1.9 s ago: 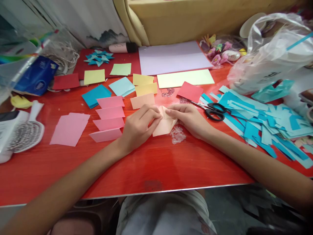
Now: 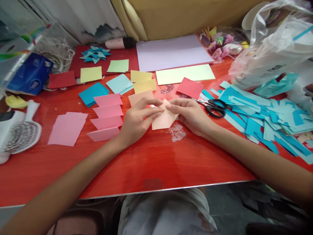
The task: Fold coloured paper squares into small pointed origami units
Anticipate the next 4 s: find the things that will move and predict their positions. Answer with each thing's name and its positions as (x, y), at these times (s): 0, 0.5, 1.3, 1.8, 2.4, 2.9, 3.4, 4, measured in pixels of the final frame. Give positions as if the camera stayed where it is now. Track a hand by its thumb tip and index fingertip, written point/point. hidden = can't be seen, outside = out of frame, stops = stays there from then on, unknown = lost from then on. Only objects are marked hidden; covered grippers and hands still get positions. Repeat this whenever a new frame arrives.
peach origami paper: (164, 116) (164, 120) (161, 125) (167, 114) (165, 130) (165, 110) (162, 108) (160, 102)
left hand: (160, 113)/(168, 111) (160, 112)/(165, 109) (161, 114)/(160, 95) (160, 111)/(159, 98) (164, 112)/(158, 121) (156, 105)/(153, 110) (161, 109)/(154, 112) (157, 104)/(154, 104)
right hand: (168, 105)/(162, 107) (165, 109)/(160, 102) (162, 115)/(157, 98) (168, 105)/(166, 88) (162, 121)/(153, 102) (166, 105)/(163, 113) (163, 114)/(165, 113) (162, 112)/(162, 108)

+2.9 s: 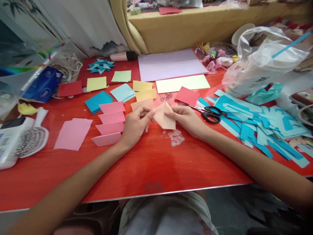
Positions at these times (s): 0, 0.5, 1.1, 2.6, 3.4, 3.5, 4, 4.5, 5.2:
peach origami paper: (164, 116) (162, 115) (160, 109) (161, 117) (163, 120) (164, 120) (167, 122) (163, 123) (169, 126)
left hand: (156, 112)/(154, 116) (161, 116)/(154, 118) (157, 111)/(155, 111) (157, 113)/(156, 112) (155, 114)/(161, 110) (155, 115)/(162, 111) (159, 120)/(167, 115) (157, 116)/(163, 113) (162, 125)/(167, 122)
right hand: (165, 112)/(163, 119) (162, 120)/(165, 119) (162, 118)/(162, 114) (165, 112)/(166, 118) (168, 110)/(165, 112) (168, 110)/(165, 113) (168, 110)/(166, 116) (166, 111)/(167, 118) (167, 113)/(170, 121)

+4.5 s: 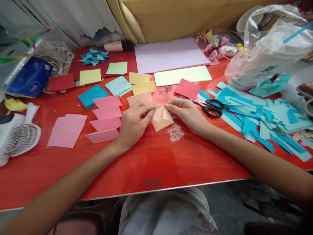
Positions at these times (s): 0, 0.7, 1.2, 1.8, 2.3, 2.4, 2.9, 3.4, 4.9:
peach origami paper: (162, 117) (168, 121) (168, 122) (169, 122) (167, 120) (167, 121) (166, 124) (166, 122) (159, 106)
left hand: (154, 110)/(161, 107) (160, 120)/(166, 116) (162, 122)/(167, 118) (162, 122)/(167, 118) (159, 116)/(163, 116) (158, 114)/(162, 116) (161, 118)/(164, 110) (160, 117)/(164, 106) (155, 109)/(155, 99)
right hand: (165, 105)/(166, 112) (166, 107)/(169, 115) (165, 108)/(167, 115) (165, 107)/(165, 114) (163, 112)/(158, 99) (163, 113)/(158, 100) (162, 118)/(155, 103) (163, 114)/(158, 100) (164, 105)/(158, 107)

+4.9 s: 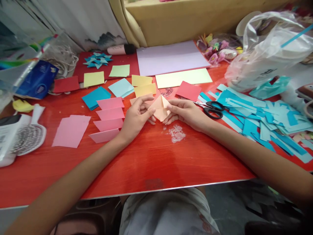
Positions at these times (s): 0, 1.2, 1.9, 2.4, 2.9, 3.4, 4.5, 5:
peach origami paper: (161, 108) (159, 110) (159, 122) (158, 123) (156, 117) (157, 119) (158, 117) (160, 109)
left hand: (157, 110)/(157, 101) (154, 107)/(155, 104) (161, 115)/(163, 106) (162, 117)/(162, 111) (155, 110)/(155, 105) (161, 111)/(157, 118) (160, 112)/(159, 118) (156, 110)/(157, 106)
right hand: (166, 106)/(160, 108) (169, 111)/(163, 110) (162, 115)/(165, 116) (164, 110)/(168, 113) (162, 116)/(166, 124) (162, 115)/(167, 125) (161, 119)/(168, 126) (166, 108)/(167, 112)

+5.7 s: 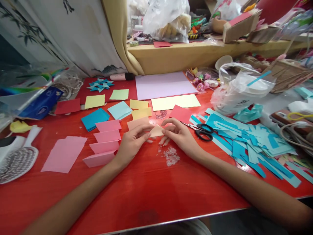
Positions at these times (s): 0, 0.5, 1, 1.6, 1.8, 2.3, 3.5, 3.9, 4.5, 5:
peach origami paper: (156, 131) (157, 131) (156, 132) (156, 133) (156, 133) (155, 138) (154, 138) (158, 142) (155, 133) (156, 138)
left hand: (151, 133)/(154, 127) (152, 132)/(154, 127) (152, 133)/(154, 128) (151, 134)/(155, 134) (152, 135)/(158, 136) (154, 137)/(157, 133) (152, 134)/(151, 138) (157, 142)/(164, 129) (153, 133)/(156, 133) (155, 135)/(159, 131)
right hand: (162, 131)/(162, 126) (162, 130)/(162, 127) (162, 131)/(162, 128) (162, 130)/(160, 129) (161, 132)/(161, 131) (161, 134)/(160, 125) (156, 139)/(155, 143) (159, 138)/(158, 142) (161, 130)/(157, 129) (155, 140)/(156, 146)

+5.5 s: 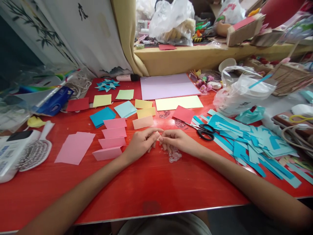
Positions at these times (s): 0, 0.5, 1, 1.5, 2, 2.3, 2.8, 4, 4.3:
peach origami paper: (159, 137) (158, 136) (157, 134) (158, 132) (158, 140) (157, 134) (157, 134) (158, 133) (164, 121)
left hand: (159, 133)/(163, 133) (158, 132)/(157, 130) (154, 131)/(156, 131) (148, 126)/(150, 122) (159, 135)/(157, 142) (155, 130)/(157, 135) (153, 129)/(156, 130) (152, 136)/(160, 133) (146, 124)/(153, 118)
right hand: (159, 138)/(162, 145) (160, 136)/(161, 142) (158, 138)/(160, 144) (159, 136)/(160, 142) (157, 142)/(162, 150) (157, 137)/(162, 145) (158, 136)/(163, 144) (160, 137)/(164, 143) (167, 125)/(169, 131)

